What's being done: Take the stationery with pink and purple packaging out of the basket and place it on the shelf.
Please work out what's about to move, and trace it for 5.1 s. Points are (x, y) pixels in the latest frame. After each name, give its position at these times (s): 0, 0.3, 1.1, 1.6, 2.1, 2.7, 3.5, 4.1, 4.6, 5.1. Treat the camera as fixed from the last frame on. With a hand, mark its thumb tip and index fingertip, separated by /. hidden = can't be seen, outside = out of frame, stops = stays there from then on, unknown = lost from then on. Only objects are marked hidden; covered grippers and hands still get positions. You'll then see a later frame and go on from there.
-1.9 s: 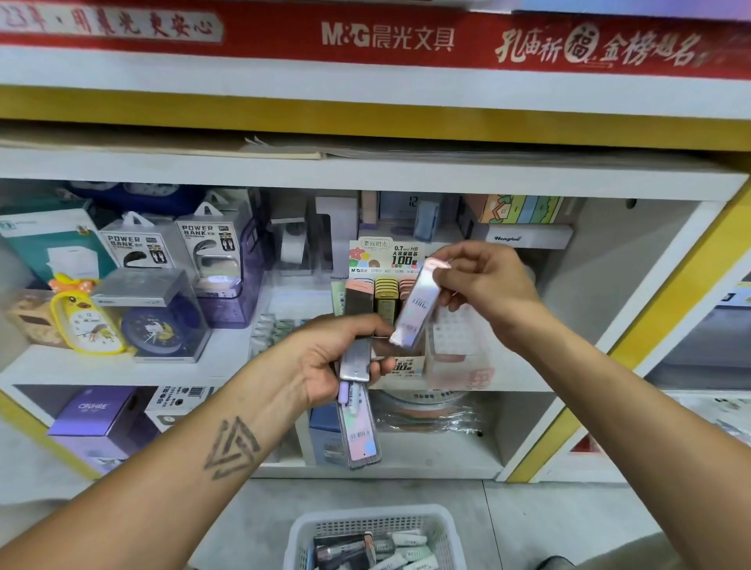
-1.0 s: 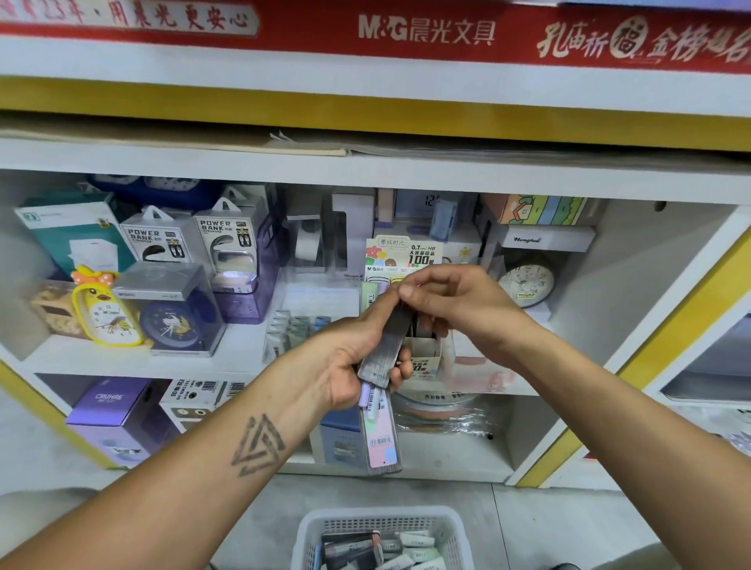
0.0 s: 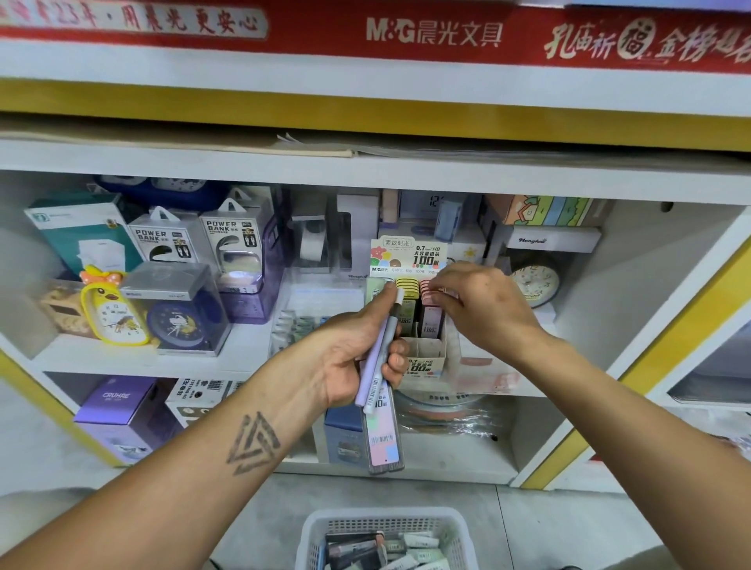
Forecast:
pink pencil lead case: (381, 428) (390, 431) (416, 429) (408, 428) (404, 425) (345, 404) (350, 392) (414, 400) (413, 413) (408, 424)
purple pen: (372, 358) (388, 363) (495, 282) (467, 297) (464, 292) (463, 292) (462, 292) (462, 292) (462, 292) hidden
grey pen: (384, 350) (398, 351) (414, 355) (409, 354) (404, 351) (435, 299) (493, 282) (486, 291) (475, 291) hidden
green eraser: (374, 291) (384, 294) (410, 302) (411, 299) (404, 297) (339, 301) (339, 286) (413, 298) (428, 309) (438, 319)
left hand: (406, 283)/(393, 332) (416, 282)/(418, 340) (439, 301)/(428, 337) (437, 299)/(422, 335) (429, 301)/(420, 330) (360, 305)/(353, 326) (364, 293)/(354, 315) (434, 305)/(422, 326) (455, 327)/(439, 338) (464, 344)/(455, 349)
right hand: (431, 288)/(429, 288) (408, 296)/(409, 296) (511, 255)/(513, 242) (478, 274)/(474, 267) (465, 279)/(462, 280) (460, 258)/(462, 247) (511, 237)/(516, 229) (503, 267)/(507, 271) (498, 275)/(485, 258) (456, 304)/(455, 307)

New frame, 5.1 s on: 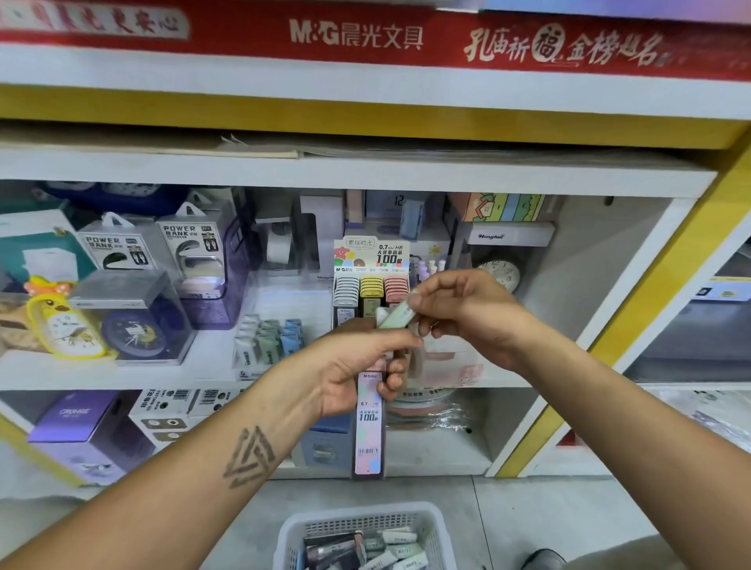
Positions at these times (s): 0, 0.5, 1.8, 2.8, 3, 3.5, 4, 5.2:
pink pencil lead case: (370, 421) (304, 404) (187, 433) (268, 406) (320, 358) (398, 314) hidden hidden
green eraser: (398, 316) (355, 324) (268, 316) hidden hidden hidden hidden hidden
white eraser: hidden (299, 303) (148, 330) hidden hidden (345, 350) (369, 342) (283, 311)
left hand: (423, 340)/(414, 344) (347, 310)/(337, 331) (200, 336)/(195, 349) (262, 313)/(282, 315) (301, 301)/(322, 316) (348, 347)/(352, 332) (374, 356)/(375, 343) (201, 368)/(214, 316)
right hand: (414, 301)/(415, 303) (367, 348)/(360, 327) (271, 311)/(270, 300) (243, 382)/(252, 354) (322, 330)/(338, 314) (401, 292)/(406, 289) (374, 304)/(378, 309) (312, 290)/(307, 290)

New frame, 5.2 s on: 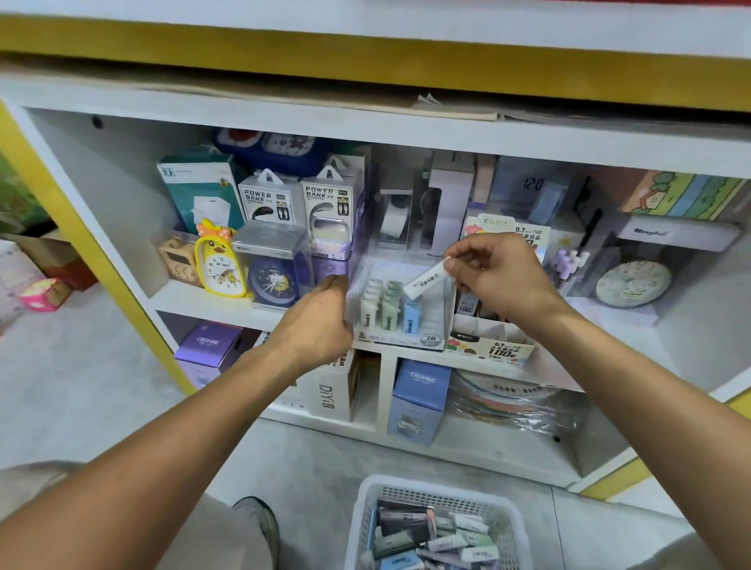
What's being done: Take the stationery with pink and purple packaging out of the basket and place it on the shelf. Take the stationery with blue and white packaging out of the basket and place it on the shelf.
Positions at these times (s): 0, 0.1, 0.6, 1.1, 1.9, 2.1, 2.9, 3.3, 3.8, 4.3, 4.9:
white eraser: (428, 280) (427, 287) (429, 295) (440, 283) (373, 281) (374, 285) hidden hidden hidden hidden hidden
pink pencil lead case: hidden hidden hidden hidden hidden hidden hidden hidden hidden (427, 525) (496, 375)
bunch of blue and green erasers: hidden hidden hidden hidden hidden hidden hidden hidden (411, 539) (410, 497) (429, 379)
left hand: (336, 322)/(347, 277) (339, 323)/(353, 274) (353, 344)/(391, 285) (360, 337)/(385, 278) (346, 345)/(372, 283) (348, 344)/(371, 288) outside/(405, 549) outside/(408, 512) outside/(400, 543) (430, 536)/(440, 522) (474, 384)/(479, 371)
right hand: (448, 264)/(444, 264) (445, 262)/(439, 262) (449, 277)/(443, 275) (459, 268)/(452, 258) (389, 272)/(373, 268) (403, 261)/(377, 254) outside outside/(457, 542) outside/(459, 547) (456, 540)/(446, 526) (515, 347)/(522, 336)

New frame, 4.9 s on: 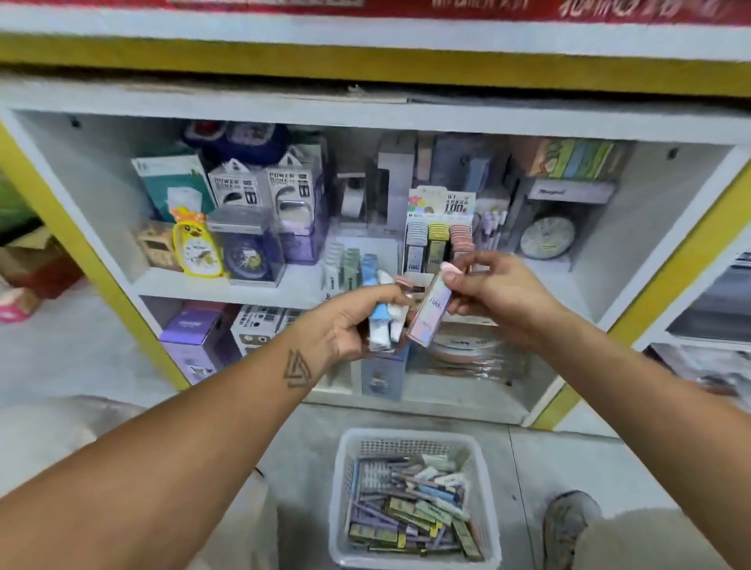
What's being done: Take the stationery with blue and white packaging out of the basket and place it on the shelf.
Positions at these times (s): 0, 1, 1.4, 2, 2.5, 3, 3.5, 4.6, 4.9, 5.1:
pink pencil lead case: (432, 306) (461, 257) hidden hidden hidden hidden hidden hidden hidden hidden
white eraser: hidden (427, 270) (436, 281) (434, 263) (371, 255) (359, 231) (342, 232) hidden hidden hidden
white eraser: (398, 320) (435, 292) (442, 303) (386, 291) (307, 288) (311, 290) (314, 292) (350, 285) (381, 264) (385, 256)
pink pencil lead case: hidden hidden hidden hidden hidden hidden hidden (329, 254) (347, 276) (349, 282)
white eraser: (379, 335) (413, 315) (415, 324) (374, 306) (296, 302) (300, 306) (302, 308) (331, 309) (338, 300) (336, 301)
bunch of blue and green erasers: (380, 313) (410, 296) (416, 303) (369, 288) (289, 284) (293, 288) (294, 288) (328, 288) (331, 280) (329, 282)
left hand: (414, 311)/(418, 303) (444, 289)/(441, 276) (451, 301)/(452, 294) (387, 283)/(390, 275) (306, 279)/(304, 269) (309, 282)/(313, 272) (311, 283)/(308, 268) (354, 274)/(358, 262) (352, 271)/(356, 261) (346, 276)/(350, 264)
right hand: (444, 281)/(450, 274) (467, 244)/(470, 243) (429, 270)/(438, 273) (444, 247)/(445, 240) (391, 258)/(393, 249) (373, 229)/(370, 215) (350, 215)/(345, 216) (333, 259)/(350, 264) (383, 239)/(384, 236) (393, 237)/(395, 234)

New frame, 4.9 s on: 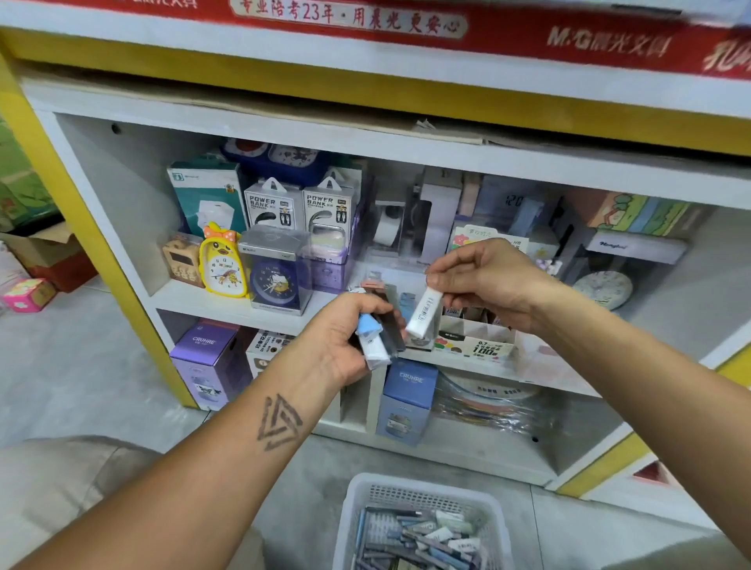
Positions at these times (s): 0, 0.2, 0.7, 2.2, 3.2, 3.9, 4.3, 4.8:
white eraser: (425, 313) (429, 304) (437, 297) hidden hidden hidden hidden hidden
pink pencil lead case: (387, 323) (387, 330) (378, 325) (471, 303) (507, 318) stops
white pencil lead case: hidden hidden hidden (425, 334) (459, 342) (485, 285) (455, 313) hidden
white eraser: (374, 349) (371, 349) (364, 348) (407, 363) (434, 382) (417, 370) (408, 374) (422, 353)
bunch of blue and green erasers: (368, 326) (366, 327) (359, 326) (402, 338) (431, 355) (408, 346) (401, 349) (404, 331)
left hand: (392, 317)/(397, 307) (385, 322)/(390, 309) (378, 322)/(385, 310) (436, 328)/(441, 323) (467, 358)/(467, 347) (438, 345)/(442, 332) (436, 347)/(440, 333) (426, 317)/(426, 306)
right hand: (431, 286)/(431, 281) (442, 284)/(443, 281) (451, 291)/(442, 278) (487, 277)/(490, 269) (512, 290)/(509, 291) (497, 268)/(503, 254) (471, 295)/(463, 294) (429, 333)/(443, 327)

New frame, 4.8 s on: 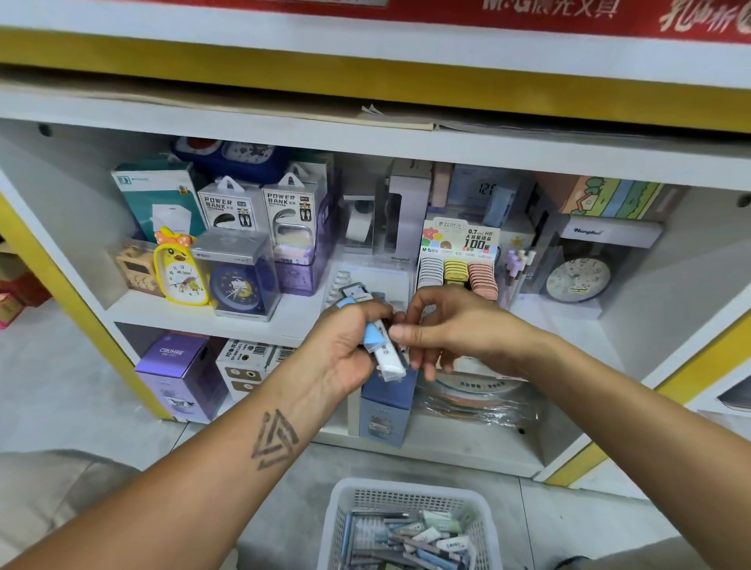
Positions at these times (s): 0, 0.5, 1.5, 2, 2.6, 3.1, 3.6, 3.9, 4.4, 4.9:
white eraser: (388, 357) (392, 319) (397, 269) (391, 300) hidden hidden hidden hidden hidden hidden
white pencil lead case: hidden (363, 333) (344, 347) (350, 350) (366, 345) (448, 300) (431, 306) (428, 314) (426, 319) hidden
white pencil lead case: hidden hidden hidden hidden (333, 314) (373, 324) (381, 328) (404, 329) (427, 289) (426, 314)
bunch of blue and green erasers: (371, 334) (343, 332) (310, 349) (317, 355) (332, 348) (359, 345) (368, 351) (384, 351) (373, 347) (382, 337)
left hand: (393, 317)/(393, 306) (352, 303)/(353, 296) (332, 331)/(337, 325) (343, 335)/(344, 326) (371, 328)/(371, 318) (379, 314)/(389, 310) (384, 327)/(392, 319) (402, 337)/(412, 319) (391, 314)/(398, 319) (385, 326)/(399, 316)
right hand: (392, 336)/(410, 328) (414, 331)/(408, 314) (401, 250)/(396, 248) (401, 284)/(394, 289) (337, 294)/(362, 303) (464, 269)/(449, 254) (445, 285)/(437, 272) (425, 289)/(428, 296) (461, 270)/(441, 255) (433, 300)/(428, 297)

